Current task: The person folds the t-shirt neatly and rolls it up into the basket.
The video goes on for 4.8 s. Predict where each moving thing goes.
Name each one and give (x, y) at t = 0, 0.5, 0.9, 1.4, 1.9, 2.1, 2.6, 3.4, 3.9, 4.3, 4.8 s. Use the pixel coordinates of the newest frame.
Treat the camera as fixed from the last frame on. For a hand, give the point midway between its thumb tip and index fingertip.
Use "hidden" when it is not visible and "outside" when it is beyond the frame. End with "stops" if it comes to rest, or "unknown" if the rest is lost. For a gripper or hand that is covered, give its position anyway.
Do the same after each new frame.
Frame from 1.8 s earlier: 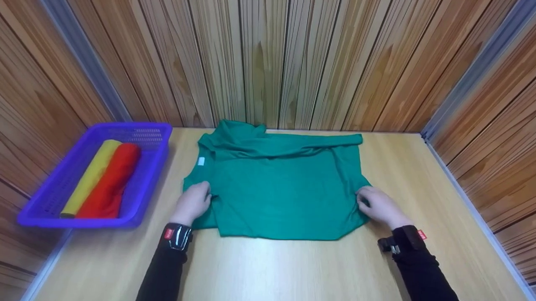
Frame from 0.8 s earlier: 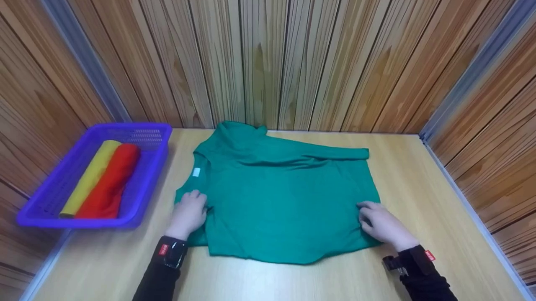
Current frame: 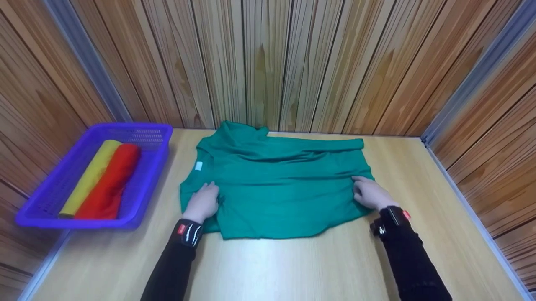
green t-shirt: (281, 186) (279, 179) (279, 181) (281, 187) (282, 195) (282, 197) (281, 200) (282, 200) (282, 200) (282, 194) (281, 185)
left hand: (221, 195) (222, 184) (221, 190) (220, 197) (217, 205) (216, 207) (215, 209) (211, 207) (208, 195) (189, 186) (173, 174)
right hand: (361, 194) (357, 184) (361, 192) (370, 208) (374, 222) (375, 226) (377, 229) (378, 231) (387, 228) (409, 233) (415, 231)

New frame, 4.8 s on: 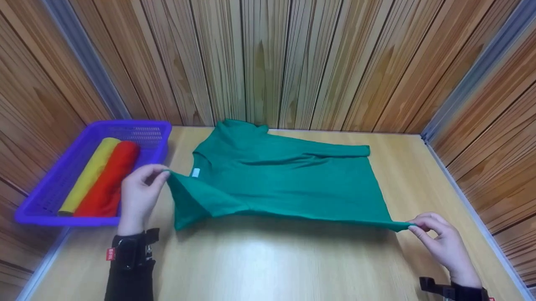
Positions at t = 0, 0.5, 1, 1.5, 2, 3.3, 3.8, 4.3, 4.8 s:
left hand: (172, 171) (187, 154) (199, 144) (210, 139) (213, 141) (222, 153) (218, 160) (201, 178) (191, 189)
right hand: (414, 228) (412, 219) (406, 205) (399, 193) (389, 183) (381, 185) (385, 184) (386, 196) (379, 206)

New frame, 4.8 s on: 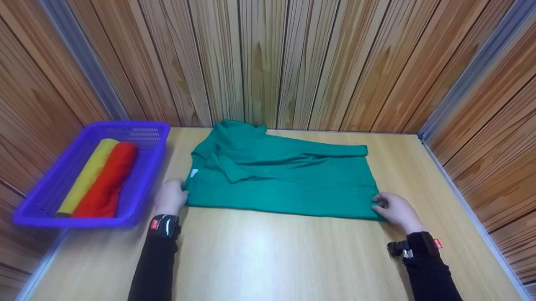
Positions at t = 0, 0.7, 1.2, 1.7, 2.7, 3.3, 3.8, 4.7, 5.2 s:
green t-shirt: (281, 177) (280, 180) (278, 185) (275, 191) (276, 196) stops
left hand: (190, 190) (186, 200) (181, 213) (176, 222) (211, 206) (226, 210) (230, 190) (227, 184) (207, 185)
right hand: (377, 205) (378, 207) (379, 213) (379, 218) (379, 222) (378, 222) (379, 222) (378, 221) (370, 195)

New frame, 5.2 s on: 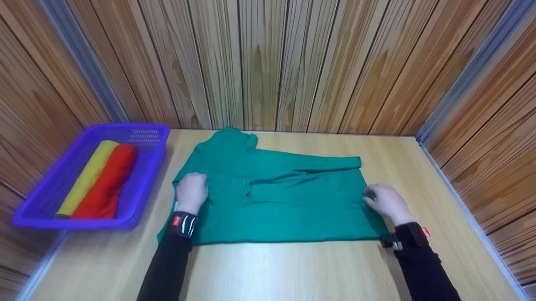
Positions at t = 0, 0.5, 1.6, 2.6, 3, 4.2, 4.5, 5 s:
left hand: (207, 187) (201, 190) (200, 196) (198, 202) (199, 202) (206, 182) (205, 182) (206, 188)
right hand: (368, 196) (358, 191) (365, 204) (367, 209) (364, 206) (354, 180) (355, 182) (356, 193)

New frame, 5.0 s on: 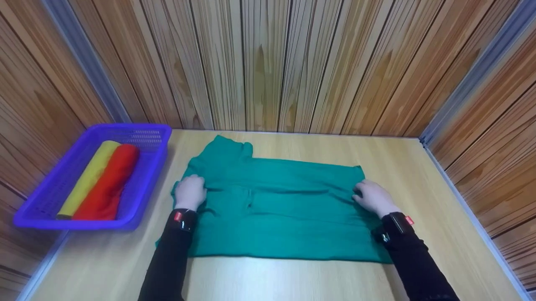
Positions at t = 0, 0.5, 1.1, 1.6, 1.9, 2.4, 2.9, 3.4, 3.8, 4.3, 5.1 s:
left hand: (207, 190) (205, 191) (205, 191) (205, 191) (205, 191) (205, 191) (205, 192) (206, 190) (194, 174) (192, 180) (221, 188)
right hand: (358, 195) (360, 198) (368, 174) (364, 177) (365, 179) (369, 158) (371, 143) (369, 144) (369, 146) (368, 149) (367, 152)

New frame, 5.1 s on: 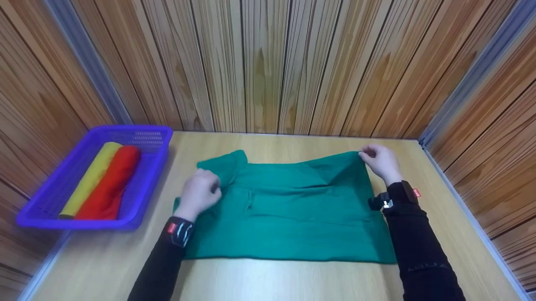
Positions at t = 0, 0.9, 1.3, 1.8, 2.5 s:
left hand: (221, 189) (235, 216) (225, 199) (201, 182) (203, 188)

